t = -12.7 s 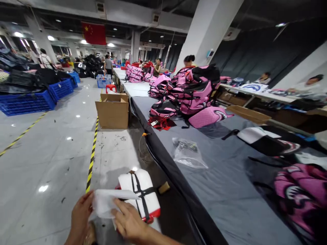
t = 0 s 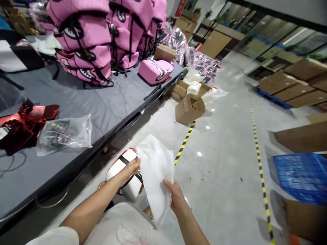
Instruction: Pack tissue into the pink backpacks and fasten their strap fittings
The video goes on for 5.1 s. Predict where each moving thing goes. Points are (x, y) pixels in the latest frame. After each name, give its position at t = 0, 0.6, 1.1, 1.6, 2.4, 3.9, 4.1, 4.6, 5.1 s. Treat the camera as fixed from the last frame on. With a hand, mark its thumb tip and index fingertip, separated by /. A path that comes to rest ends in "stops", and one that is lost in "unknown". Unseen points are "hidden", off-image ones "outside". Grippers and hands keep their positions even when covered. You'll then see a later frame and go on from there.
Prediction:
pink shark-mouth backpack with red lining: (155, 71) (155, 71) (155, 71) (155, 71) (155, 71) (158, 76) (158, 77) (159, 77) (160, 75)
white tissue sheet: (156, 174) (246, 199) (236, 140) (221, 103) (213, 74) (172, 66) (172, 67) (171, 71) (171, 70)
left hand: (139, 156)/(141, 158) (246, 187)/(231, 184) (238, 128)/(227, 132) (216, 86)/(208, 90) (204, 64)/(200, 66) (179, 53)/(174, 58) (177, 55)/(172, 59) (178, 54)/(174, 59) (180, 53)/(176, 56)
right hand: (163, 177)/(159, 173) (253, 217)/(251, 205) (244, 149)/(233, 149) (229, 99)/(224, 101) (214, 66)/(209, 70) (168, 62)/(164, 65) (169, 64)/(165, 65) (169, 74)/(163, 70) (169, 72)/(162, 70)

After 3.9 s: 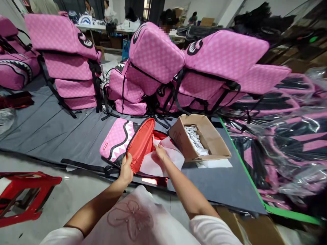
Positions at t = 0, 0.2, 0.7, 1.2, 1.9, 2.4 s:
right hand: (156, 144)/(154, 143) (155, 149)/(156, 144) (152, 161)/(153, 147) (152, 159)/(151, 146) (148, 157)/(149, 143) (148, 152)/(146, 143)

